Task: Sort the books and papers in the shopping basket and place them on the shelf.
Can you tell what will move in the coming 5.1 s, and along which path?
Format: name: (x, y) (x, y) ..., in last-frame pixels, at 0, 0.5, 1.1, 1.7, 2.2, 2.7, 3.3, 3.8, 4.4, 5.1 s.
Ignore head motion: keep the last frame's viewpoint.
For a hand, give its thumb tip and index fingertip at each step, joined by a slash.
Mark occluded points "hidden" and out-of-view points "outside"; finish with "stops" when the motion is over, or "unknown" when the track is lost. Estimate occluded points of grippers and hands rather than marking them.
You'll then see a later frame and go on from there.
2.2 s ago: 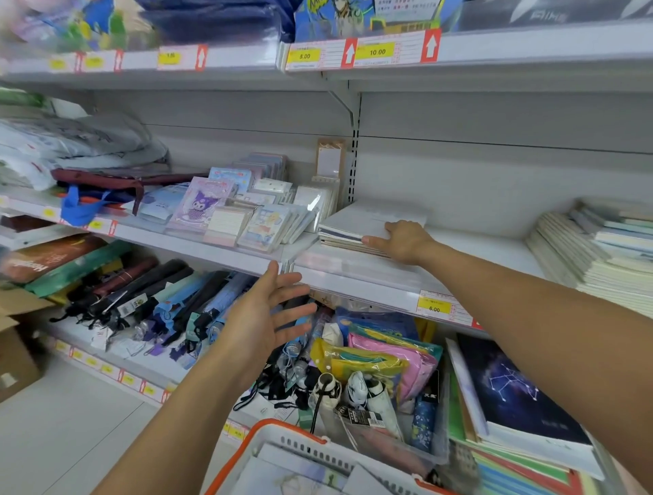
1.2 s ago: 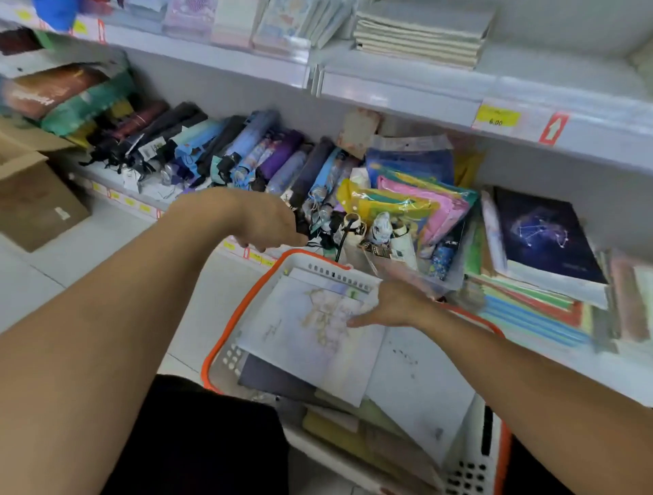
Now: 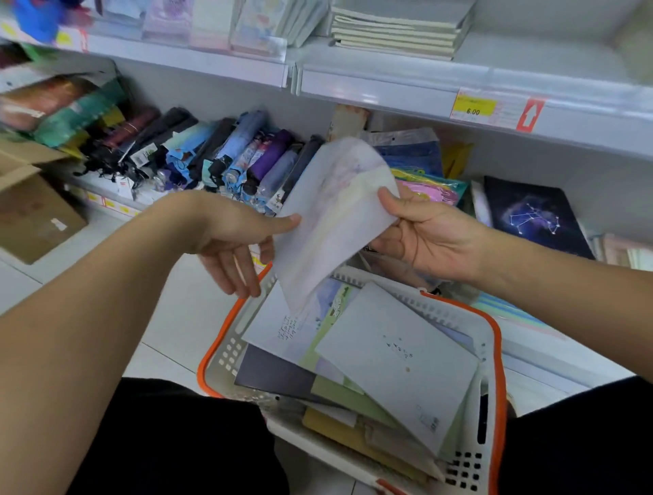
white notebook with pastel floral painting: (332, 214) (288, 231) (262, 244) (289, 126) (204, 14) outside outside outside hidden hidden
white notebook with small bird drawing: (400, 362) (400, 364) (398, 368) (336, 312) (270, 183) (288, 83) outside outside outside outside
white notebook with green field landscape: (296, 322) (296, 322) (296, 322) (296, 322) (296, 322) (296, 322) (296, 322) (296, 322) (296, 322) (310, 327)
left hand: (302, 219)/(265, 264) (263, 207)/(297, 191) (265, 212)/(287, 192) (322, 174)/(308, 141) (180, 99)/(148, 60) (247, 79)/(224, 49) (257, 14)/(292, 40) (244, 31)/(280, 55) (285, 85)/(292, 127) (290, 234)/(267, 249)
right hand: (384, 200)/(356, 187) (370, 316)/(394, 306) (399, 352)/(407, 327) (304, 244)/(306, 224) (328, 200)/(317, 192) (364, 154)/(356, 147) outside (396, 13)/outside outside (349, 294)/(363, 287)

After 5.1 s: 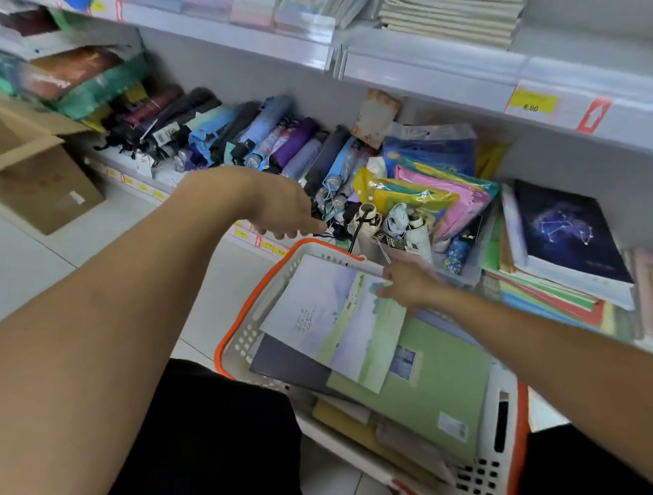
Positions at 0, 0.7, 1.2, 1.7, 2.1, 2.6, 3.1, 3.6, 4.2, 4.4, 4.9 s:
white notebook with green field landscape: (335, 319) (353, 205) (310, 183) hidden hidden hidden outside outside outside hidden hidden
green 'The Sunset' notebook: (423, 383) (414, 375) (436, 333) (332, 240) (321, 147) (402, 48) outside outside outside outside hidden
dark grey notebook with white text: (288, 365) (288, 365) (288, 365) (288, 365) (288, 365) (288, 365) (288, 365) (288, 365) (288, 365) (288, 365) (327, 343)
left hand: (327, 223)/(300, 237) (303, 166)/(321, 95) (275, 163)/(303, 134) (315, 120)/(322, 81) (223, 7)/(234, 10) (322, 11)/(335, 12) outside/(369, 5) outside/(342, 25) (320, 6)/(347, 39) (323, 13)/(345, 51) (311, 211)/(280, 225)
right hand: (372, 289)/(385, 283) (372, 316)/(381, 298) (409, 283)/(417, 278) (306, 215)/(317, 138) (369, 152)/(356, 142) (451, 89)/(458, 36) outside outside outside outside (347, 332)/(366, 305)

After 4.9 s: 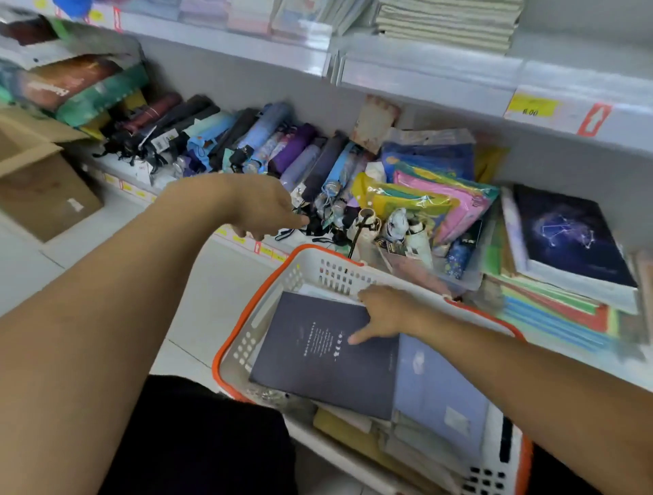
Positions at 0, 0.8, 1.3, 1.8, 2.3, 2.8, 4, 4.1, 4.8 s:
dark grey notebook with white text: (326, 352) (366, 204) (292, 225) (286, 220) (383, 160) outside hidden hidden outside
blue cloud notebook: (439, 393) (439, 393) (416, 370) (423, 373) (393, 286) (334, 230) (436, 36) outside outside
left hand: (310, 219)/(278, 233) (317, 175)/(308, 182) (280, 207)/(290, 168) (272, 196)/(290, 170) (360, 119)/(361, 168) (255, 121)/(272, 98) outside outside (328, 15)/outside
right hand: (347, 341)/(366, 313) (404, 213)/(392, 194) (404, 377)/(421, 309) (410, 351)/(416, 317) (348, 221)/(353, 190) (344, 207)/(353, 167) (489, 51)/(474, 42) outside outside

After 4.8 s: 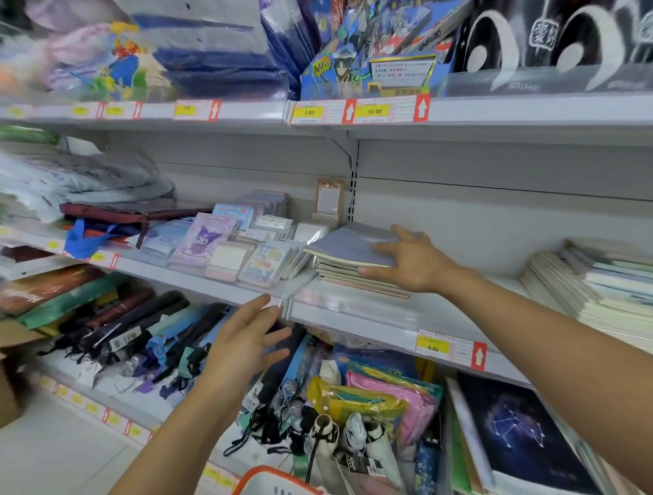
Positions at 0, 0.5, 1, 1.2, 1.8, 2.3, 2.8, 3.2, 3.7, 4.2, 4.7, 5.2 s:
dark grey notebook with white text: (357, 255) (362, 242) hidden hidden hidden hidden hidden hidden hidden hidden hidden hidden
blue cloud notebook: (357, 244) (366, 233) (364, 237) (374, 246) (374, 246) (374, 246) (374, 246) (374, 246) (374, 246) (374, 246) hidden hidden
white notebook with forest picture: outside outside outside outside outside (291, 454) outside outside (280, 343) (270, 267) (365, 250) (357, 255)
pink notebook: outside outside outside outside outside outside outside outside outside (288, 406) (367, 238) (363, 241)
left hand: (273, 305)/(270, 291) (272, 318)/(278, 310) (289, 332)/(298, 328) (288, 364)/(289, 373) outside (280, 458)/(281, 451) (225, 469)/(246, 434) (312, 433)/(280, 445) (246, 379)/(259, 370) (218, 305)/(219, 281) (272, 293)/(283, 280) (268, 297)/(277, 291)
right hand: (360, 267)/(372, 241) (364, 256)/(373, 242) (372, 252)/(395, 238) (393, 259)/(400, 248) outside (338, 457)/(325, 443) outside outside/(340, 444) (303, 440)/(323, 390) (339, 377)/(333, 349) (401, 244)/(396, 240) (353, 267)/(375, 242)

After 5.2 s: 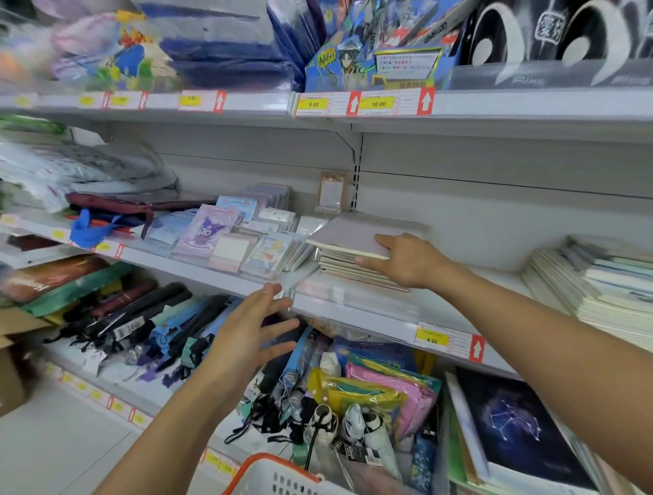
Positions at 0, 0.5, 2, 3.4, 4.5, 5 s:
white notebook with forest picture: (359, 247) (365, 231) hidden hidden hidden hidden
pink notebook: (365, 234) (368, 222) hidden (368, 248) hidden hidden
white notebook with crescent moon: hidden hidden (279, 460) outside (362, 261) (370, 242)
light green notebook: outside outside outside outside (373, 233) (373, 226)
left hand: (271, 286)/(280, 281) (268, 293)/(285, 291) (257, 485)/outside (281, 416)/(271, 443) (278, 252)/(288, 246) (275, 290)/(266, 279)
right hand: (355, 259)/(377, 236) (363, 238)/(387, 235) (345, 437)/(344, 435) outside/(229, 450) (405, 243)/(397, 242) (398, 207)/(414, 225)

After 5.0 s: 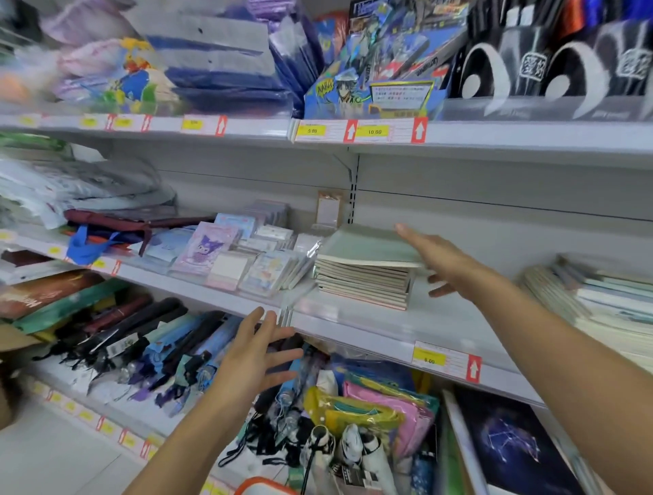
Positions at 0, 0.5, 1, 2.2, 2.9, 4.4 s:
white notebook with crescent moon: (367, 261) (366, 248) hidden hidden hidden hidden
white notebook with gold illustration: outside outside outside (296, 419) (364, 233) hidden
left hand: (273, 312)/(265, 299) (272, 320)/(266, 307) (276, 359)/(272, 379) (263, 390)/(278, 401) (285, 307)/(301, 308) unknown
right hand: (394, 229)/(409, 245) (367, 249)/(391, 262) (365, 279)/(382, 267) (371, 396)/(367, 373) (392, 238)/(398, 247) outside

